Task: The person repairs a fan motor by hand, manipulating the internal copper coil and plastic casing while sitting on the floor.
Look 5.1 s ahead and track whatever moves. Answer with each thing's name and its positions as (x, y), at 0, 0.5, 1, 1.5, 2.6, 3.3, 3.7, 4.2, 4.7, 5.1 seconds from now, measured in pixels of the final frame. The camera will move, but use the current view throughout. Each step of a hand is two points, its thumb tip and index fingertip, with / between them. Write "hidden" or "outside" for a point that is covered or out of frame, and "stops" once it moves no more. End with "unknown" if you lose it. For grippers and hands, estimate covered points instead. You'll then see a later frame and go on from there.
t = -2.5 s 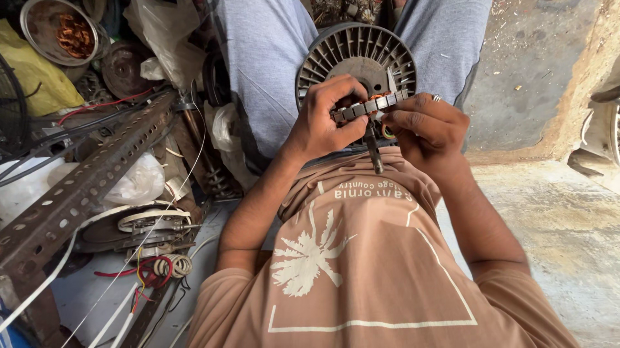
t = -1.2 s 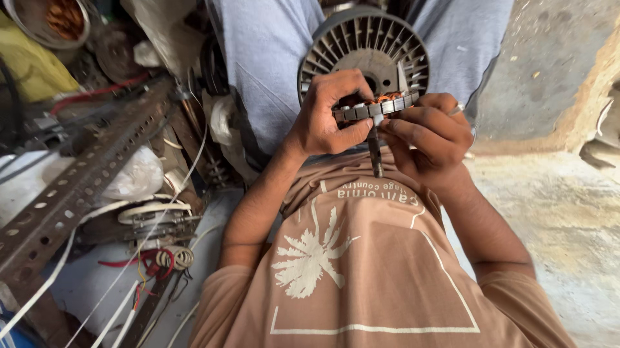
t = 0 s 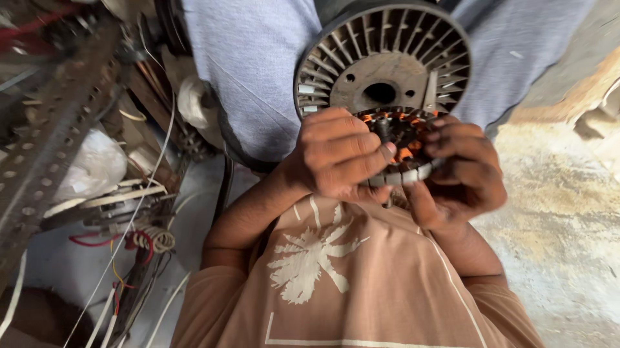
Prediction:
motor stator with copper coils: (397, 147) (398, 133) (391, 174) (384, 204) (386, 199) (386, 199) (386, 199) (391, 204) (404, 158) (422, 167)
left hand: (394, 186)/(388, 149) (398, 174)/(390, 138) (388, 177)/(396, 155) (347, 189)/(349, 183) (321, 135)/(322, 123) (343, 198)/(351, 197) (358, 209)/(351, 200) (385, 201)/(368, 185) (412, 172)/(391, 141) (420, 195)/(407, 149)
right hand: (413, 175)/(441, 175) (414, 166)/(436, 168) (409, 175)/(410, 175) (400, 189)/(401, 179) (472, 148)/(482, 135) (350, 212)/(357, 203) (357, 210)/(373, 213) outside unknown

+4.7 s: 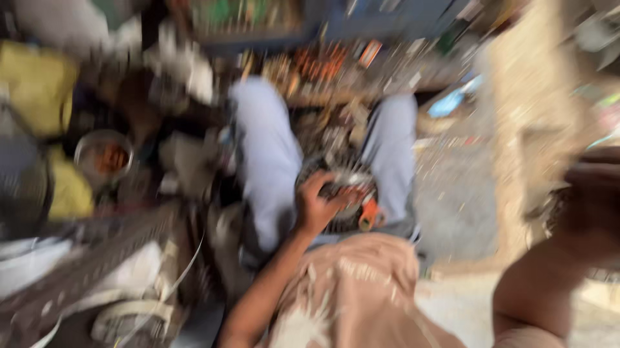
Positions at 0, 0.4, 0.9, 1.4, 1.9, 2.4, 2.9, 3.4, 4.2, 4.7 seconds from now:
motor stator with copper coils: (347, 189) (346, 174) (343, 174) (345, 172) (346, 174) (345, 181) (344, 189) (342, 195) (344, 204) (346, 205)
left hand: (354, 196)/(336, 180) (350, 188)/(337, 170) (339, 182)/(337, 174) (343, 181)/(336, 176) (346, 184)/(338, 178) (344, 188)/(339, 180) (344, 195)/(337, 187) (340, 201)/(341, 199) (344, 210)/(344, 209) (344, 212)/(344, 208)

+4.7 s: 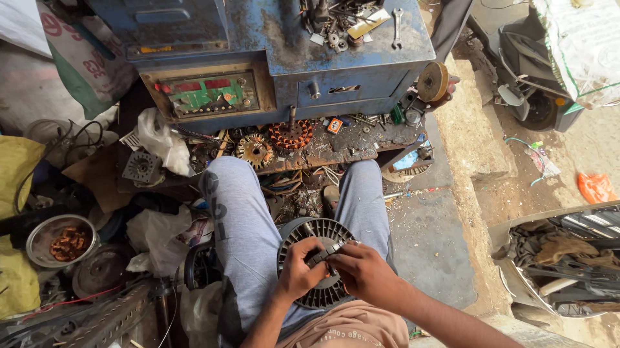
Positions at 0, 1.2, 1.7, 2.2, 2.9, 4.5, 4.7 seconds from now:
motor stator with copper coils: (325, 254) (361, 269) (362, 268) (363, 269) (352, 254) (337, 250) (345, 227)
left hand: (325, 261)/(324, 257) (329, 249)/(317, 233) (327, 249)/(322, 239) (329, 249)/(320, 238) (332, 252)/(323, 237) (316, 263)/(303, 250) (278, 255)/(275, 248)
right hand: (344, 274)/(329, 262) (336, 246)/(350, 242) (325, 238)/(345, 237) (332, 240)/(350, 239) (345, 251)/(352, 247) unknown

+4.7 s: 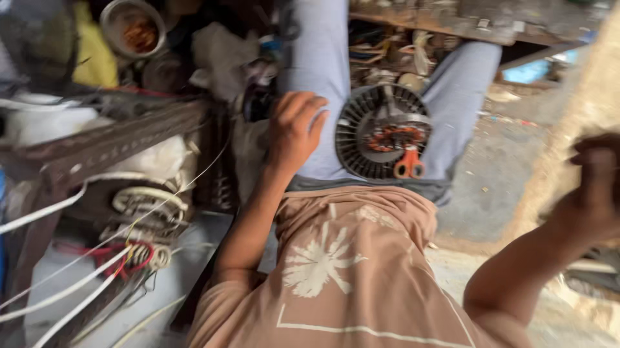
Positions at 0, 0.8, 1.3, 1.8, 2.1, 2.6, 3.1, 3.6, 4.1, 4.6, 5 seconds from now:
orange-handled scissors: (410, 159) (406, 156) (408, 164) (424, 189) (465, 112) (376, 100) (376, 109) (366, 108) (363, 121) (356, 105) (357, 100)
left hand: (324, 119)/(324, 110) (335, 117)/(329, 122) (336, 120)/(324, 126) (335, 115)/(332, 117) (334, 131)/(333, 129) (330, 137)/(325, 139) (331, 139)/(322, 142) (331, 136)/(322, 139) (327, 130)/(324, 129) (324, 123)/(325, 117) (328, 122)/(327, 114)

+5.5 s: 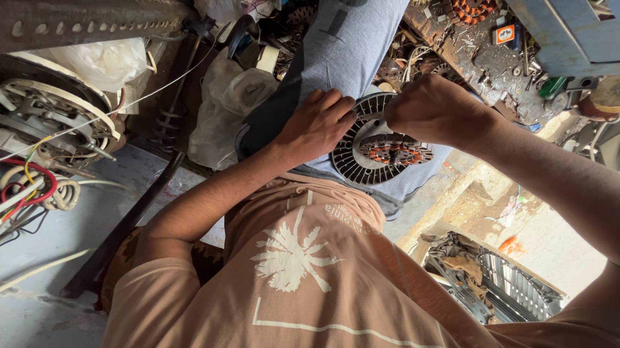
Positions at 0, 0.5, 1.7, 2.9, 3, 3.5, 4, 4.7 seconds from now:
motor stator with copper coils: (395, 150) (395, 150) (395, 150) (395, 150) (395, 150) (395, 150) (395, 150) (389, 191)
orange-handled scissors: (382, 120) (381, 118) (402, 203) (396, 197) stops
left hand: (346, 124)/(348, 118) (346, 124)/(349, 117) (390, 169)/(385, 166) (357, 145)/(349, 142) (359, 147)/(350, 145) (385, 225)/(382, 223) (418, 220)/(436, 192) (422, 187)/(433, 165)
right hand: (414, 104)/(421, 111) (418, 105)/(408, 105) (397, 209)/(399, 211) unknown

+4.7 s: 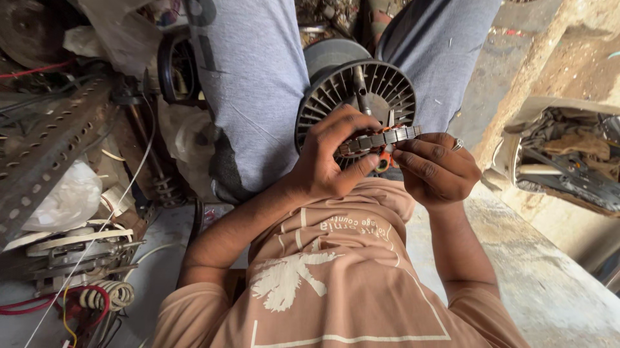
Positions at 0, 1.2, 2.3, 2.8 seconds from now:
motor stator with copper coils: (380, 139) (388, 136) (397, 171) (402, 172)
left hand: (374, 157)/(375, 126) (377, 150)/(374, 133) (376, 150)/(366, 127) (378, 143)/(371, 133)
right hand: (398, 146)/(399, 148) (389, 147)/(385, 145) (381, 143)/(406, 142) (385, 138)/(416, 146)

